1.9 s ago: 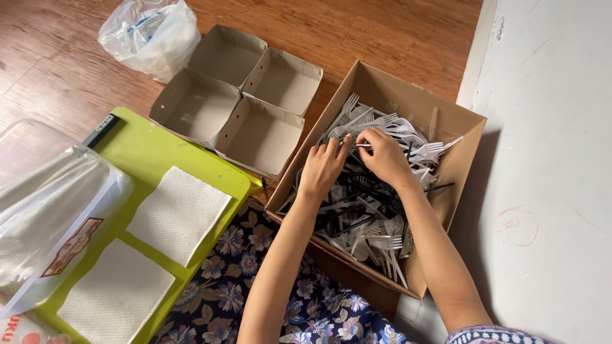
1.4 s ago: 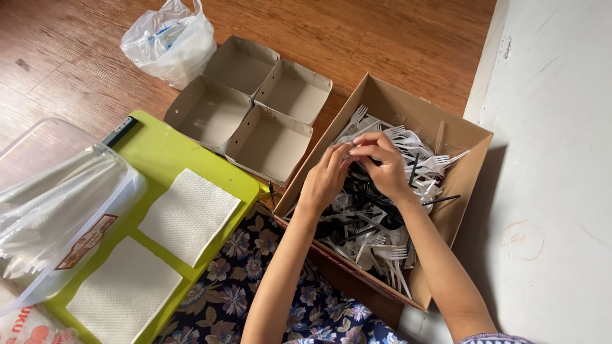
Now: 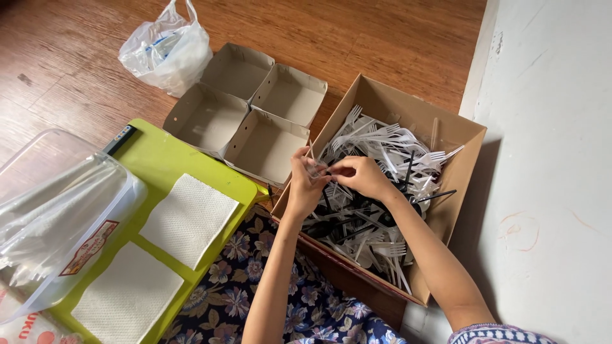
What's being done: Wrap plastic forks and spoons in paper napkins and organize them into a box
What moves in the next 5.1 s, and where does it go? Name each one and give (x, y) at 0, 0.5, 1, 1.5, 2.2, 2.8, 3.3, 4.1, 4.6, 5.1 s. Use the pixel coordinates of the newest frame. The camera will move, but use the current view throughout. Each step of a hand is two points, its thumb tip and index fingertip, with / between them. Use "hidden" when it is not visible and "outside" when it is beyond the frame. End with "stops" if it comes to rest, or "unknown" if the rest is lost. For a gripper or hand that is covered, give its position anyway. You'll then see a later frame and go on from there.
clear plastic fork and spoon pair: (318, 171) (320, 172) (317, 174) (320, 176) (313, 175) (219, 213) (95, 323) (113, 313) (123, 305) (121, 303)
left hand: (327, 177)/(308, 149) (332, 177)/(314, 156) (334, 179)/(313, 161) (306, 162)/(312, 162) (300, 164)/(304, 164) (231, 234)/(185, 202) (201, 312)/(142, 304) (211, 307)/(147, 299) (211, 307)/(151, 299) (211, 304)/(155, 296)
right hand: (334, 178)/(329, 171) (333, 184)/(331, 180) (334, 185)/(332, 186) (332, 180)/(331, 185) (328, 180)/(323, 178) (241, 214)/(236, 215) (121, 302)/(86, 301) (113, 291)/(107, 286) (142, 292)/(114, 294) (140, 292)/(113, 291)

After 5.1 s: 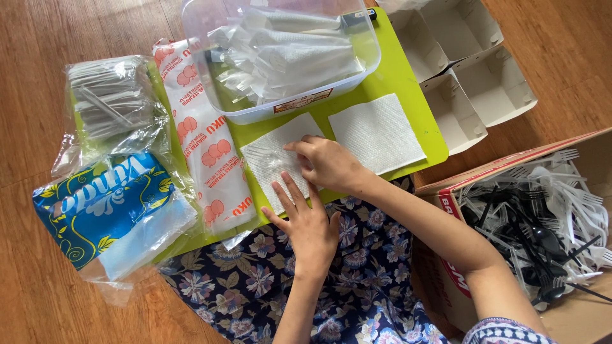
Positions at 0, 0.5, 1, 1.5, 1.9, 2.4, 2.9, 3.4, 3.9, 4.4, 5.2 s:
left hand: (338, 217)/(309, 177) (348, 208)/(322, 176) (470, 209)/(481, 197) (487, 208)/(489, 201) (449, 210)/(451, 208) (490, 220)/(487, 214) (476, 194)/(468, 194) (496, 199)/(488, 194) (518, 201)/(516, 198) (524, 207)/(520, 202) (530, 212)/(528, 203)
right hand: (303, 165)/(286, 148) (389, 144)/(382, 125) (558, 205)/(557, 198) (507, 221)/(497, 221) (502, 215)/(493, 224) (506, 211)/(501, 211) (497, 223)/(491, 211) (558, 187)/(557, 181) (570, 185)/(566, 182) (575, 179)/(574, 177) (574, 178)/(594, 183)

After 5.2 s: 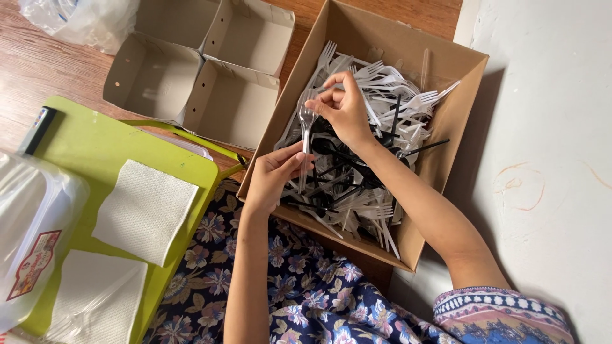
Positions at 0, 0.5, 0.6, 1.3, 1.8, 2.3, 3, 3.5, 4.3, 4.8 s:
clear plastic fork and spoon pair: (306, 136) (249, 117) (234, 115) (94, 234) (72, 250) (80, 244) (83, 245) (83, 245) (67, 255) (57, 262)
white paper napkin: (145, 211) (145, 211) (145, 211) (145, 211) (145, 211) (145, 211) (147, 203) (156, 193) (140, 187) (133, 197)
left hand: (303, 154)/(305, 141) (281, 144)/(279, 128) (270, 141)/(270, 123) (162, 254)/(157, 245) (175, 249)/(160, 240) (170, 249)/(155, 240) (173, 257)/(146, 242) (138, 228)/(125, 211) (130, 226)/(131, 222) (107, 256)/(94, 237)
right hand: (304, 100)/(326, 85) (276, 133)/(277, 122) (269, 131)/(270, 120) (154, 203)/(153, 198) (126, 211)/(133, 207) (167, 198)/(150, 195) (196, 234)/(166, 229) (169, 234)/(172, 231) (135, 203)/(135, 207) (138, 200)/(134, 203)

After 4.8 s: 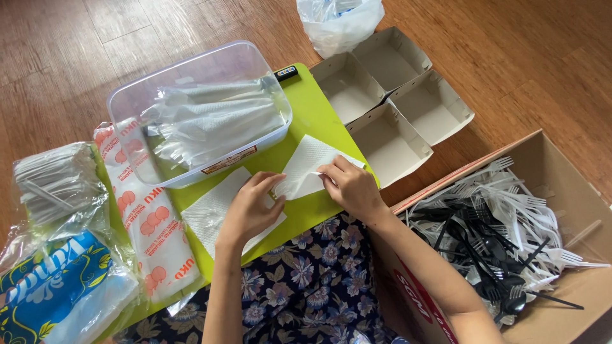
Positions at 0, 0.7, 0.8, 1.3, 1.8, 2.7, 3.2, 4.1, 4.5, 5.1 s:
clear plastic fork and spoon pair: (292, 184) (302, 186) (304, 184) (303, 185) (316, 181) (323, 178) (323, 178) (324, 178) (322, 178) (310, 182)
white paper napkin: (313, 168) (319, 170) (321, 170) (320, 170) (324, 168) (326, 167) (326, 167) (327, 168) (326, 168) (322, 170)
left hand: (283, 198)/(286, 178) (284, 190)/(290, 180) (287, 193)/(291, 180) (285, 198)/(288, 180) (306, 191)/(307, 169) (312, 181)/(312, 177) (315, 177)/(314, 174) (315, 179)/(311, 174) (309, 183)/(313, 176) (294, 198)/(295, 174)
right hand: (324, 175)/(321, 175) (315, 193)/(312, 193) (315, 199)/(313, 200) (318, 198)/(319, 199) (316, 199)/(317, 198) (315, 199)/(323, 200) (314, 198)/(323, 201) (315, 198)/(323, 200) (313, 199)/(322, 200) (318, 199)/(318, 197)

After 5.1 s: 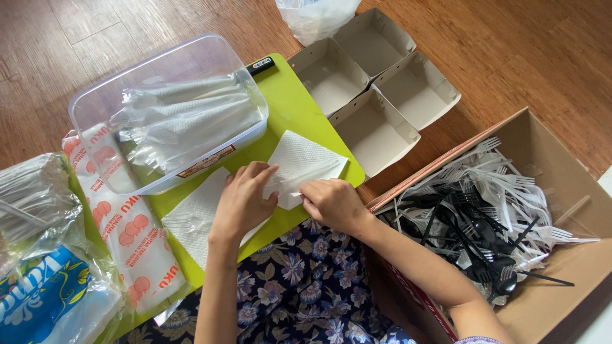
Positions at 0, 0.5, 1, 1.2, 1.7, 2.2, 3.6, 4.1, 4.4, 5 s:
clear plastic fork and spoon pair: (290, 182) (289, 184) (277, 184) (278, 184) (277, 178) (278, 179) (285, 179) (290, 173) stops
white paper napkin: (303, 166) (303, 166) (303, 162) (302, 160) (294, 152) (294, 150) (298, 163) stops
left hand: (278, 198)/(277, 172) (275, 203)/(275, 177) (273, 203)/(273, 181) (277, 203)/(276, 181) (276, 197)/(278, 174) (275, 194)/(276, 176) (276, 190)/(273, 170) (319, 215)/(319, 194) stops
right hand: (303, 196)/(302, 195) (304, 195)/(302, 194) (307, 176)/(304, 171) (306, 173)/(305, 166) (305, 180)/(300, 157) (313, 179)/(291, 160) (310, 167)/(309, 164) (311, 167)/(311, 163) (314, 168)/(309, 162) (318, 167)/(312, 162)

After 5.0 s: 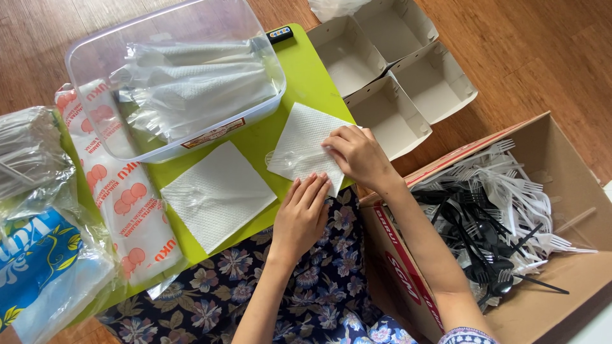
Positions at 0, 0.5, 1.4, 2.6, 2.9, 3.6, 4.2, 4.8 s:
clear plastic fork and spoon pair: (301, 157) (305, 157) (305, 157) (318, 149) (312, 146) hidden hidden hidden
white paper napkin: (309, 147) (313, 148) (313, 148) (321, 145) (315, 137) (315, 133) (319, 131) (316, 129)
left hand: (328, 205)/(330, 181) (329, 206)/(332, 182) (329, 205)/(332, 182) (299, 151)/(305, 153) (303, 153)/(307, 150) (297, 150)/(303, 151) (296, 148)/(294, 119) (311, 171)/(306, 146)
right hand: (330, 151)/(324, 145) (350, 150)/(335, 119) (351, 142)/(341, 127) (337, 170)/(334, 170) (329, 149)/(326, 146) (326, 151)/(317, 144) (329, 161)/(313, 144) (327, 158)/(312, 143)

